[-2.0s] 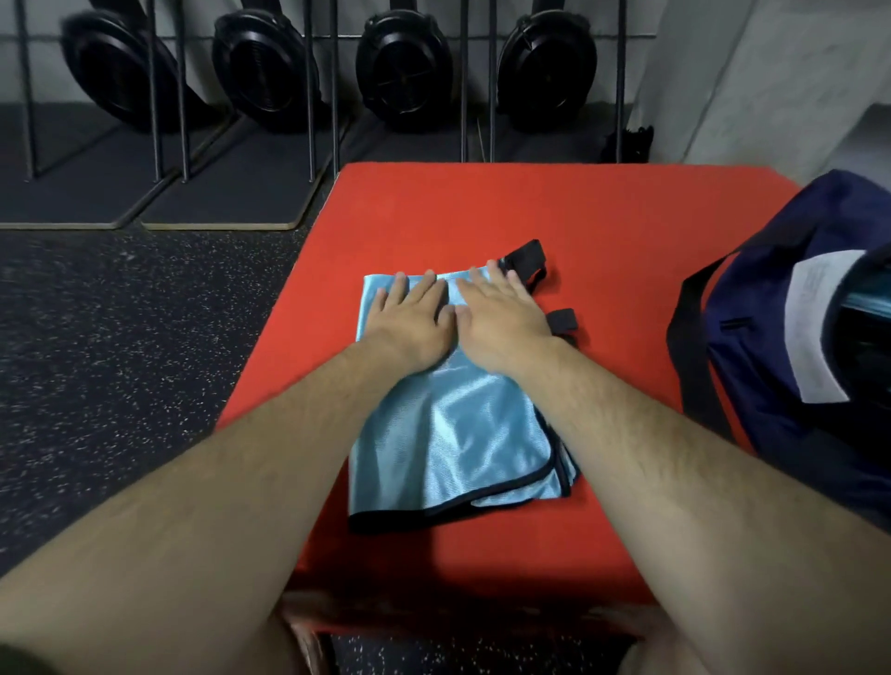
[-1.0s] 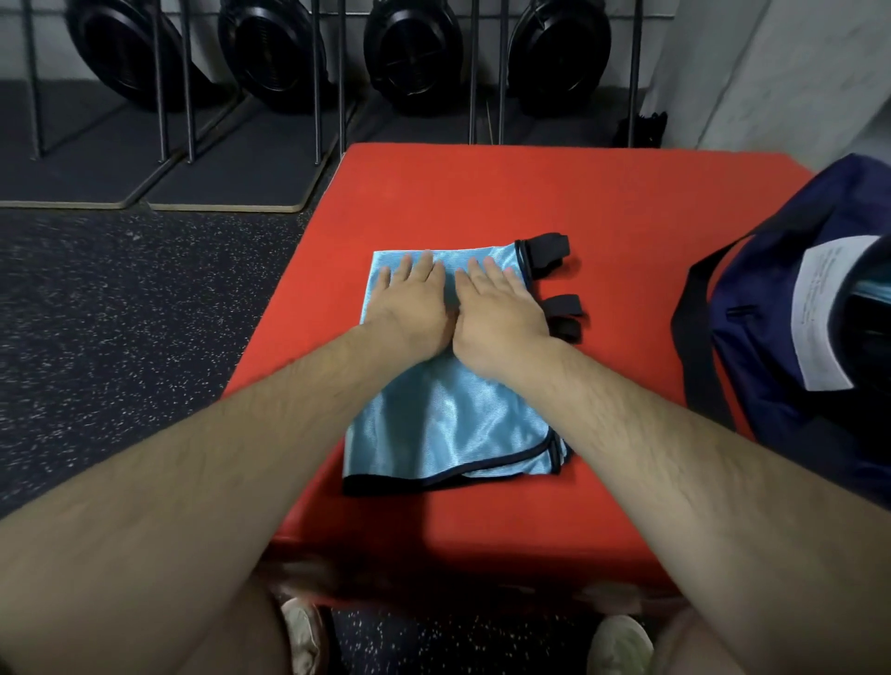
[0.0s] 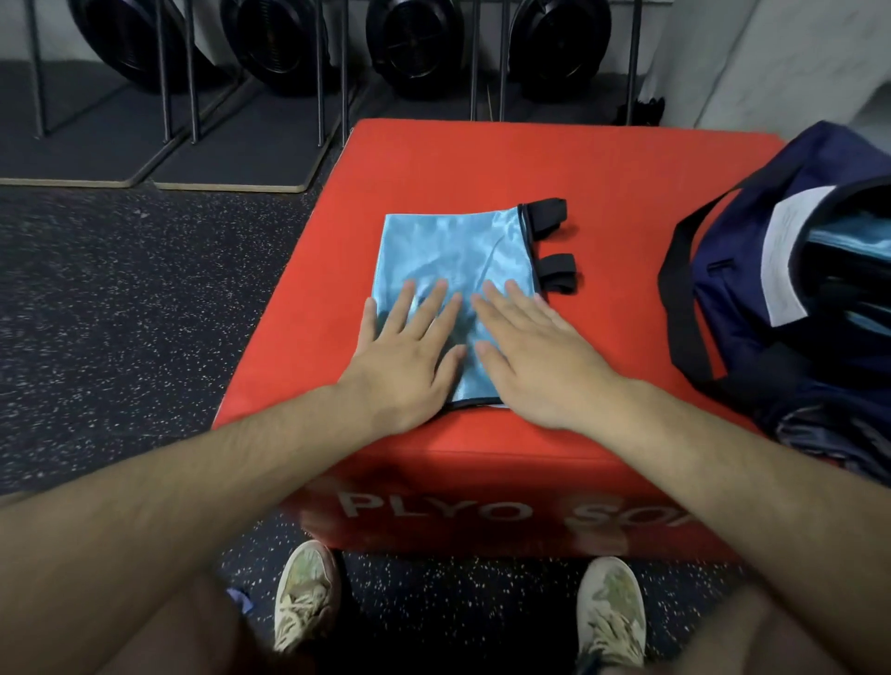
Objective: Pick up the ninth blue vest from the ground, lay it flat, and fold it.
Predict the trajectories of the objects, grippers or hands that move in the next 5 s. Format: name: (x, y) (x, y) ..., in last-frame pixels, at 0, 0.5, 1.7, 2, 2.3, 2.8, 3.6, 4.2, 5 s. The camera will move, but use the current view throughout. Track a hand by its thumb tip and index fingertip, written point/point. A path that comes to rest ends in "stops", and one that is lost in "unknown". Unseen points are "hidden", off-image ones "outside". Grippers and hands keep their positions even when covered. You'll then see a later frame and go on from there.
shiny light blue vest with black trim: (458, 303) (458, 302) (465, 344) (459, 322) (456, 317) (461, 319) (451, 316) (471, 327) (488, 301)
left hand: (460, 346)/(458, 293) (482, 398)/(478, 369) (394, 337)/(403, 335) (394, 287)/(390, 287) (402, 279)/(388, 256) (448, 293)/(450, 263) (443, 293)/(448, 256) (430, 320)/(394, 323) (455, 327)/(457, 316)
right hand: (482, 340)/(478, 288) (490, 418)/(494, 382) (548, 325)/(538, 310) (518, 268)/(511, 248) (520, 276)/(499, 245) (490, 266)/(477, 238) (450, 307)/(457, 261) (476, 331)/(497, 311) (512, 352)/(533, 316)

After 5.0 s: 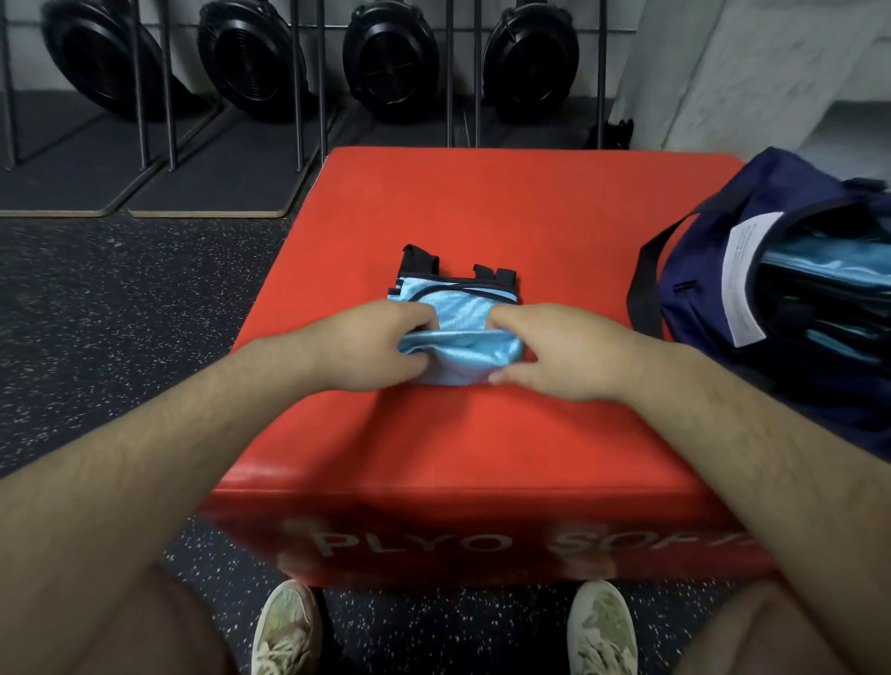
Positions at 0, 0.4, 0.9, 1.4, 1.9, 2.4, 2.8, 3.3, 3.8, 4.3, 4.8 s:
shiny light blue vest with black trim: (457, 331) (457, 351) (471, 342) (464, 339) (464, 341) (466, 331) (456, 346) (460, 344) (462, 226) (578, 149) outside
left hand: (425, 359)/(427, 347) (411, 366)/(410, 344) (468, 329)/(460, 284) (471, 374)/(456, 295) (460, 392)/(451, 288) (458, 353)/(455, 312) (431, 332)/(431, 295) (439, 307)/(389, 266) (455, 242)/(431, 200) (516, 161)/(483, 108) (837, 189)/(888, 116)
right hand: (483, 382)/(503, 345) (503, 351)/(517, 355) (499, 312)/(504, 316) (449, 359)/(462, 293) (467, 393)/(465, 290) (461, 354)/(460, 314) (464, 325)/(452, 303) (455, 320)/(472, 329) (470, 223)/(523, 196) (539, 192)/(575, 98) outside

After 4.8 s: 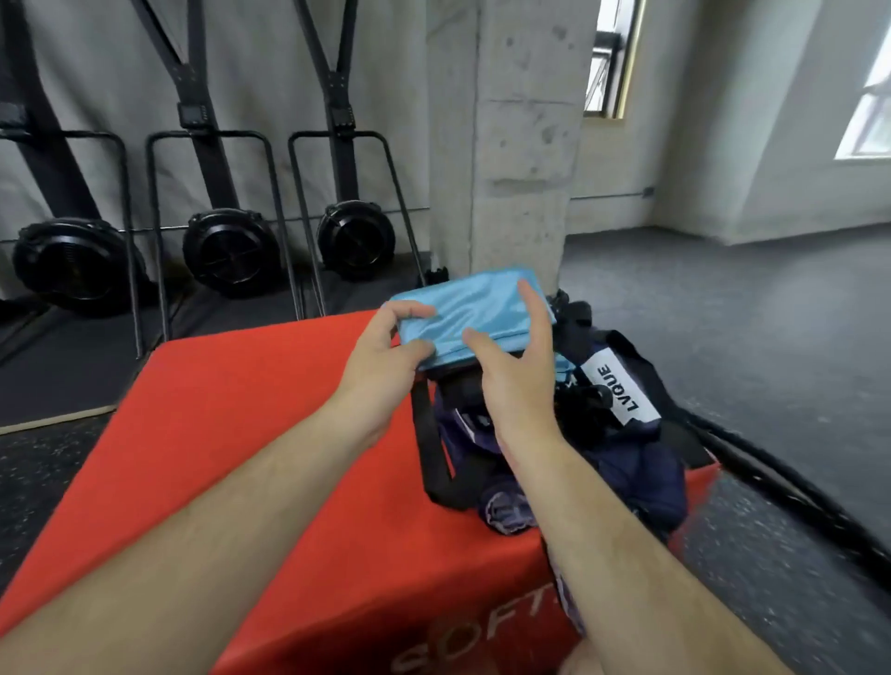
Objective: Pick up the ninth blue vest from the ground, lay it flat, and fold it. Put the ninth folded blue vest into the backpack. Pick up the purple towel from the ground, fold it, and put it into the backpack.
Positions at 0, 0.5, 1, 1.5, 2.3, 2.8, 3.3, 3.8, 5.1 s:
shiny light blue vest with black trim: (471, 319) (553, 348) (525, 355) (535, 359) (507, 365) stops
left hand: (433, 351)/(435, 316) (517, 359)/(533, 343) (495, 361)/(494, 348) (519, 365)/(516, 349) (494, 354)/(487, 366) (116, 446)/(101, 464) outside outside outside
right hand: (468, 330)/(516, 281) (572, 348)/(581, 329) (540, 356)/(539, 339) (529, 375)/(532, 355) (526, 324)/(530, 329) (131, 425)/(142, 421) outside outside outside

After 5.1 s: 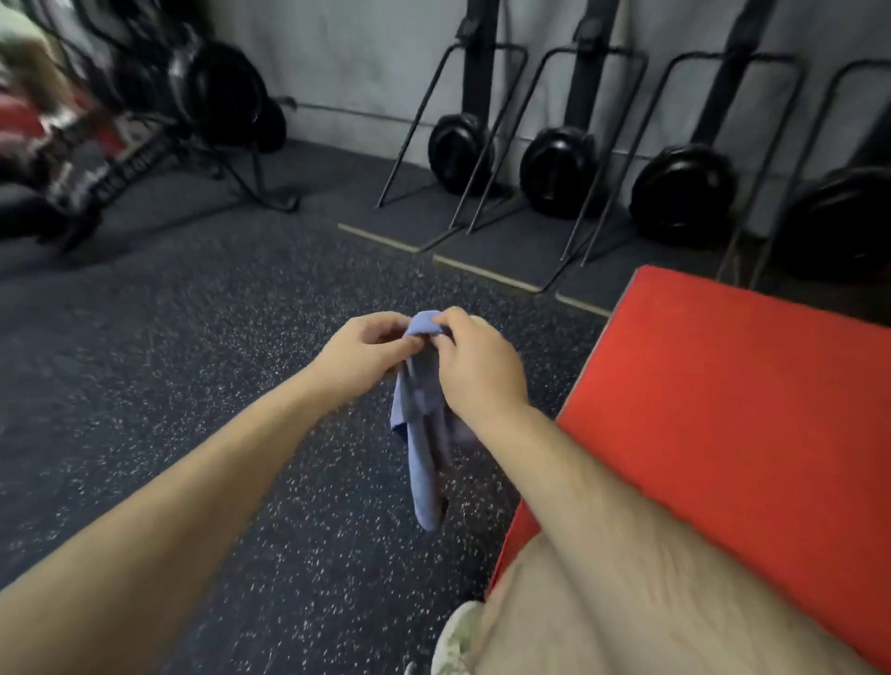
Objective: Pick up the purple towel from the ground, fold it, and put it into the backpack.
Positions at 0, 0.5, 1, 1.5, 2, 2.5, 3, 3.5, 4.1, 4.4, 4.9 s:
purple towel: (425, 404) outside (884, 510) (880, 504) outside outside outside outside outside outside outside
left hand: (418, 342)/(425, 343) (820, 199)/(827, 189) (829, 500)/(821, 447) (848, 430)/(855, 430) (780, 398)/(777, 399) (804, 409)/(800, 406) outside/(831, 274) (807, 437)/(786, 448) (816, 312)/(823, 322) (858, 159)/(868, 175) outside
right hand: (444, 331)/(438, 329) outside outside (853, 468)/(859, 431) (870, 437)/(881, 385) outside outside (881, 451)/outside outside outside outside

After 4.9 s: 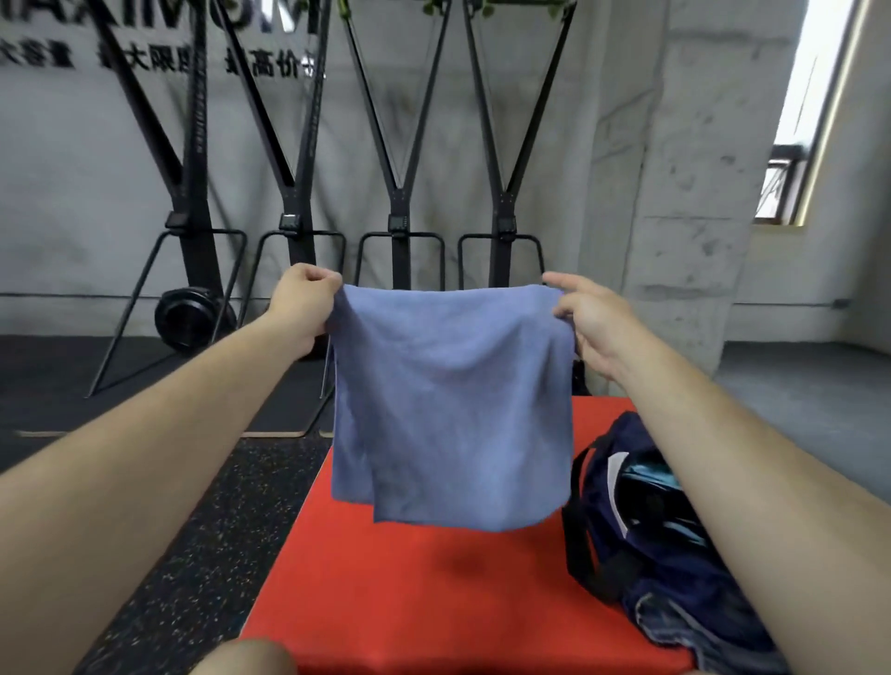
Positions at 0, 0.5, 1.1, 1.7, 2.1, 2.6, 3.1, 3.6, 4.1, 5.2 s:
purple towel: (452, 404) (430, 381) (438, 401) (443, 454) (442, 551) (444, 529) (435, 536) (444, 526) (446, 534) (460, 535)
left hand: (335, 276)/(336, 285) (335, 278)/(325, 275) (335, 285)/(328, 293) (342, 441)/(342, 442) (357, 550)/(345, 548) (370, 479)/(364, 484) (384, 507)/(379, 514) (380, 521)/(374, 506) (405, 581)/(406, 569) (425, 581)/(433, 561)
right hand: (557, 315)/(543, 278) (541, 300)/(535, 277) (547, 293)/(544, 296) (545, 450)/(538, 449) (541, 560)/(540, 561) (522, 482)/(518, 489) (449, 533)/(456, 521) (460, 535)/(449, 534) (474, 605)/(466, 588) (489, 572)/(501, 574)

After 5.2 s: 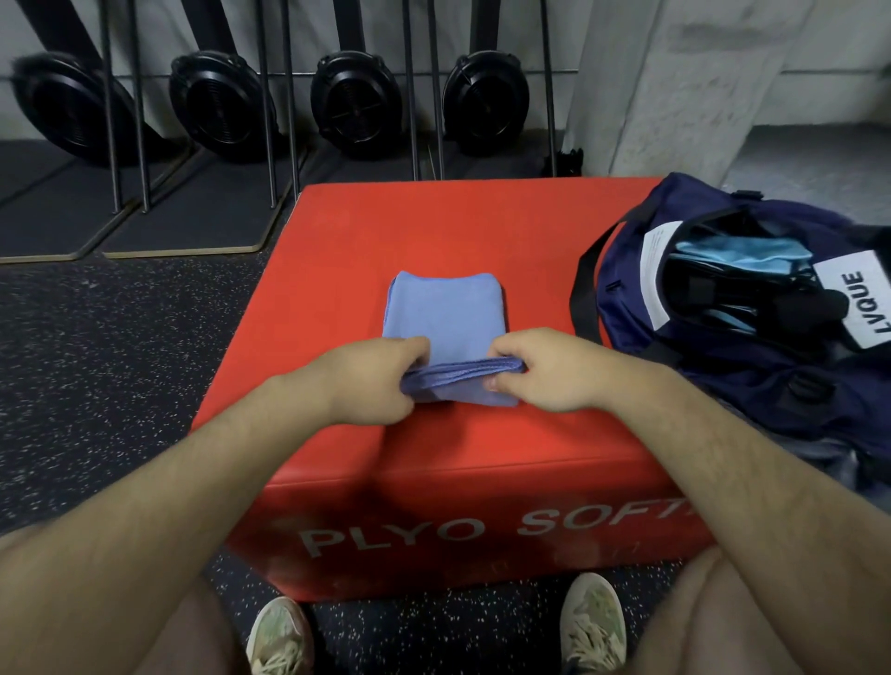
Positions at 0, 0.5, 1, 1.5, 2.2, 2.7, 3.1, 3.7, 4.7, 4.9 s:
purple towel: (448, 341) (454, 353) (460, 350) (462, 350) (471, 354) (473, 360) (468, 361) (494, 239) (832, 197) (794, 237)
left hand: (404, 395)/(413, 372) (414, 309)/(409, 322) (438, 308)/(445, 290) (435, 407)/(442, 342) (448, 322)/(454, 305) (476, 370)/(474, 317) (465, 396)/(451, 347) (462, 224)/(444, 199) (791, 163)/(766, 139) (768, 217)/(775, 217)
right hand: (487, 381)/(503, 382) (506, 323)/(503, 322) (506, 315)/(498, 286) (490, 421)/(481, 349) (520, 324)/(504, 330) (474, 365)/(490, 334) (475, 375)/(493, 345) (552, 199)/(567, 196) (890, 200)/outside (834, 237)/(844, 217)

